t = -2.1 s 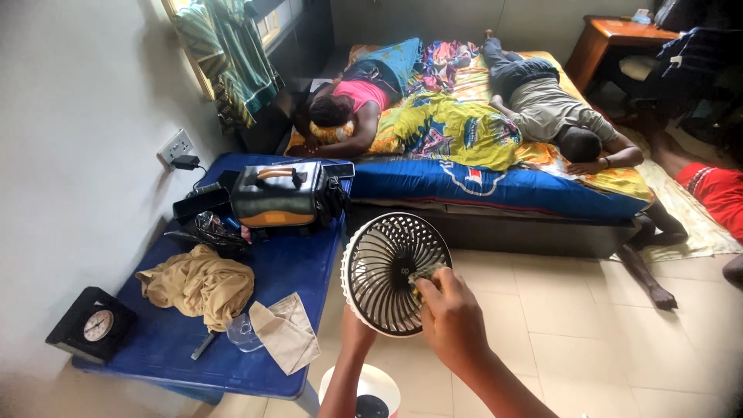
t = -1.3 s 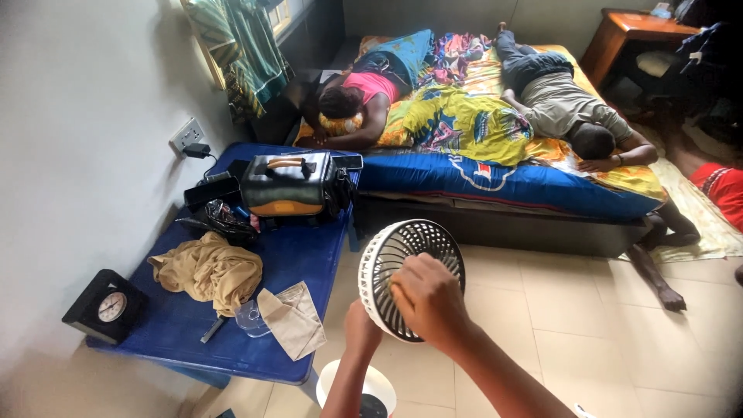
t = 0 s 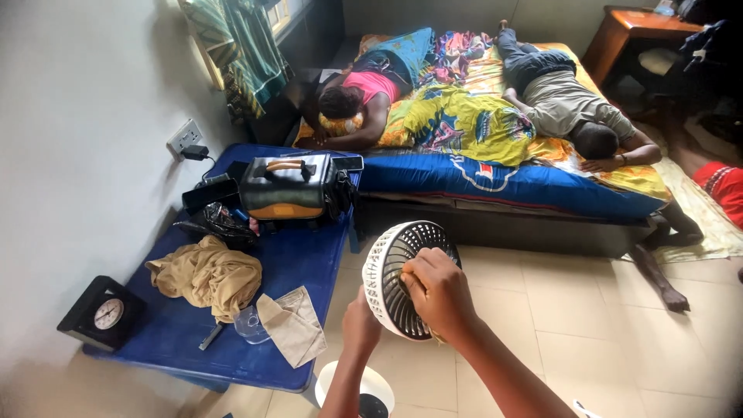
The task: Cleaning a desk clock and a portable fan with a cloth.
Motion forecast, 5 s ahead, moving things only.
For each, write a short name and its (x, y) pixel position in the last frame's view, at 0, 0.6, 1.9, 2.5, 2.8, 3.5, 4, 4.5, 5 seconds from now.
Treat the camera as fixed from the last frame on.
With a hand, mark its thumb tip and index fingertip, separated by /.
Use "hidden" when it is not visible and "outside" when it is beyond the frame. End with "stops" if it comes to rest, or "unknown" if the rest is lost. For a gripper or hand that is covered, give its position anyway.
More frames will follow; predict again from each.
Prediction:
white portable fan: (402, 293) (398, 289) (382, 278) (369, 278) (373, 277) (363, 273) (369, 280) stops
yellow patterned cloth: (427, 313) (421, 262) (387, 339) (405, 364) (390, 336) (418, 321) (396, 300) (402, 300) (415, 309)
left hand: (383, 300)/(374, 292) (380, 305)/(379, 298) (378, 301)/(374, 283) (366, 294)/(361, 277) (372, 296)/(365, 279) (362, 290)/(360, 276) (368, 296)/(364, 281) stops
right hand: (405, 274)/(408, 273) (413, 263)/(419, 244) (375, 308)/(374, 303) (373, 332)/(371, 328) (377, 298)/(375, 295) (410, 310)/(398, 305) (392, 298)/(384, 295) (399, 299)/(387, 298) (418, 310)/(403, 309)

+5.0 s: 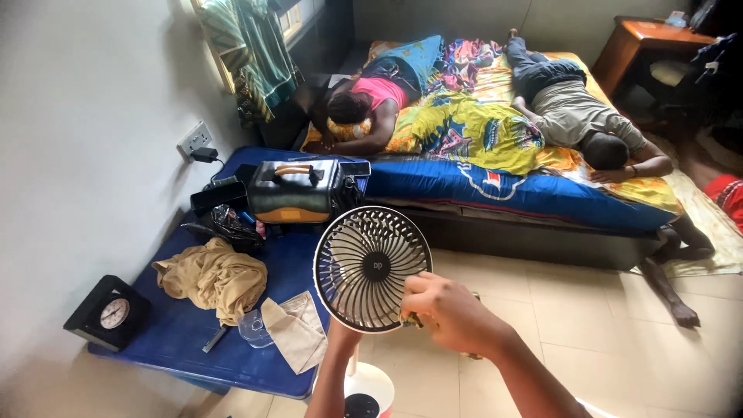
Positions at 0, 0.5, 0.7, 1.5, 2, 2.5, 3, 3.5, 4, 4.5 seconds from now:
white portable fan: (370, 284) (377, 287) (369, 284) (373, 285) (371, 289) (371, 288) (373, 293) stops
yellow patterned cloth: (420, 318) (405, 303) (424, 307) (429, 271) (439, 283) (412, 285) (449, 299) (433, 306) (442, 297) (422, 313)
right hand: (423, 319)/(409, 318) (402, 303)/(391, 301) (426, 310)/(412, 309) (436, 275)/(425, 267) (432, 282)/(424, 278) (419, 294)/(409, 284) (455, 262)/(449, 256) (436, 273)/(425, 259) (441, 255)/(433, 247) (418, 274)/(410, 264)

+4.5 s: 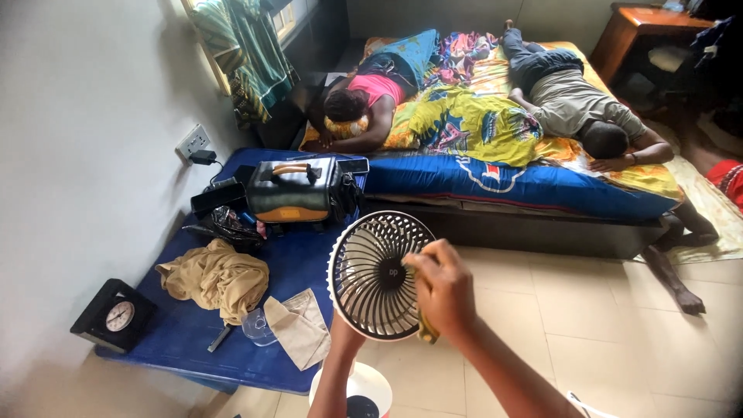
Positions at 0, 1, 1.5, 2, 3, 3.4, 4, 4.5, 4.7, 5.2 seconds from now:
white portable fan: (381, 290) (386, 297) (381, 296) (388, 295) (391, 298) (391, 292) (388, 285) (397, 277) (396, 273) (394, 263)
yellow patterned cloth: (424, 307) (439, 293) (423, 314) (424, 288) (411, 274) (369, 287) (434, 278) (456, 289) (443, 256) (426, 235)
left hand: (371, 303)/(369, 286) (377, 307)/(376, 290) (368, 308)/(368, 294) (376, 301)/(375, 286) (375, 306)/(373, 299) (371, 303)/(366, 298) (363, 293)/(353, 289) (383, 298)/(377, 275) (387, 292)/(379, 268) (386, 286)/(380, 262)
right hand: (419, 268)/(410, 258) (436, 243)/(432, 237) (417, 273)/(411, 263) (420, 238)/(413, 231) (401, 238)/(392, 233) (361, 303)/(355, 292) (434, 235)/(432, 229) (457, 235)/(450, 231) (458, 233)/(453, 217) (418, 271)/(411, 243)

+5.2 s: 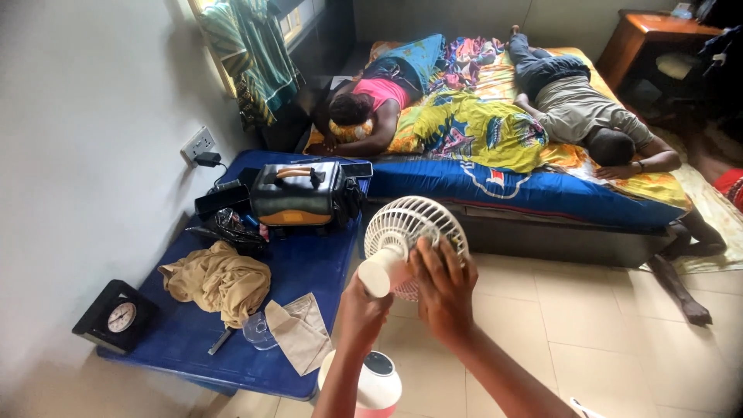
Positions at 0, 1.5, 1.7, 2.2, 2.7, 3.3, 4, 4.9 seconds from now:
white portable fan: (397, 269) (399, 277) (403, 277) (401, 277) (391, 279) (417, 272) (461, 288) (549, 373)
yellow patterned cloth: (430, 242) (423, 242) (431, 231) (428, 229) (430, 248) (467, 232) (535, 264) (627, 412)
left hand: (390, 293)/(383, 268) (402, 297)/(386, 270) (405, 298)/(388, 268) (401, 301)/(384, 267) (394, 297)/(379, 273) (419, 292)/(411, 270) (450, 312)/(447, 285) (528, 390)/(534, 359)
right hand: (422, 278)/(414, 250) (428, 268)/(424, 234) (438, 256)/(431, 222) (435, 252)/(428, 219) (417, 290)/(416, 258) (455, 272)/(457, 237) (522, 291)/(542, 257) outside

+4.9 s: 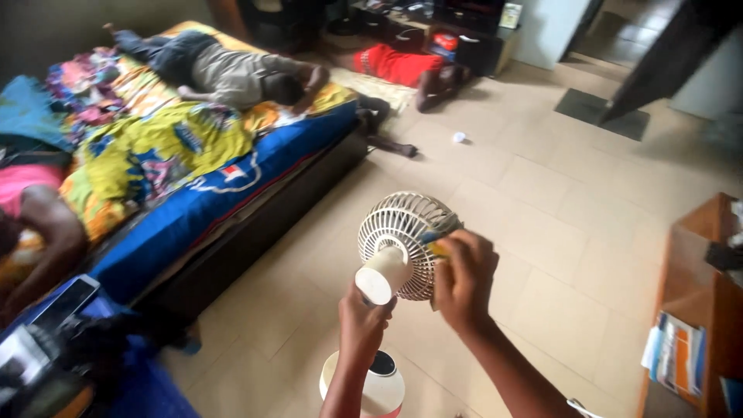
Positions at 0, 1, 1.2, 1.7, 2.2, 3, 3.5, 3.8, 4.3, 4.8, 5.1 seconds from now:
white portable fan: (392, 269) (557, 262) (571, 264) (576, 235) (558, 209) (555, 227) (550, 234) (547, 223) (543, 217) (552, 210) (561, 200)
yellow patterned cloth: (437, 246) (643, 274) (653, 282) (656, 232) (639, 192) (590, 184) (569, 198) (578, 184) (602, 180) (631, 179) (614, 203)
left hand: (394, 294)/(379, 271) (547, 287)/(535, 256) (559, 285)/(548, 261) (562, 254)/(556, 235) (546, 229)/(547, 207) (547, 243)/(553, 206) (539, 247)/(555, 210) (535, 237)/(544, 203) (533, 237)/(540, 198) (549, 235)/(545, 191) (560, 219)/(544, 201)
right hand: (444, 259)/(443, 242) (662, 269)/(667, 256) (672, 275)/(677, 262) (648, 253)/(658, 228) (633, 217)/(651, 182) (595, 205)/(580, 188) (577, 207)/(557, 201) (585, 200)/(572, 181) (609, 194)/(601, 171) (623, 201)/(639, 176) (592, 225)/(613, 198)

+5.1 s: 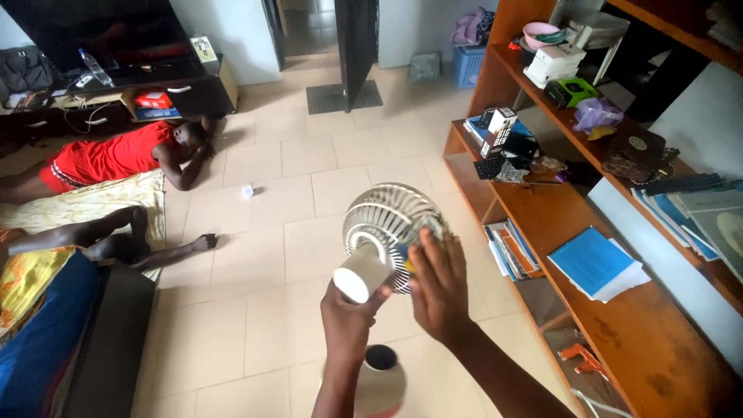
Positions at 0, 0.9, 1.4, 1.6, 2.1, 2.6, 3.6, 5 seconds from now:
white portable fan: (377, 262) (399, 257) (400, 250) (404, 251) (411, 262) (416, 286) (395, 306) (376, 285)
yellow patterned cloth: (418, 246) (468, 235) (438, 267) (442, 272) (471, 274) (469, 228) (395, 284) (428, 236)
left hand: (390, 287)/(365, 269) (406, 287)/(383, 269) (426, 284)/(382, 257) (432, 289)/(387, 257) (427, 295)/(389, 259) (404, 305)/(397, 263) (380, 299)/(382, 294) (366, 287)/(363, 256)
right hand: (417, 277)/(414, 244) (475, 235)/(474, 202) (468, 244)/(445, 234) (470, 239)/(442, 230) (472, 220)/(453, 225) (452, 224)/(455, 226) (397, 321)/(380, 274) (448, 261)/(435, 229)

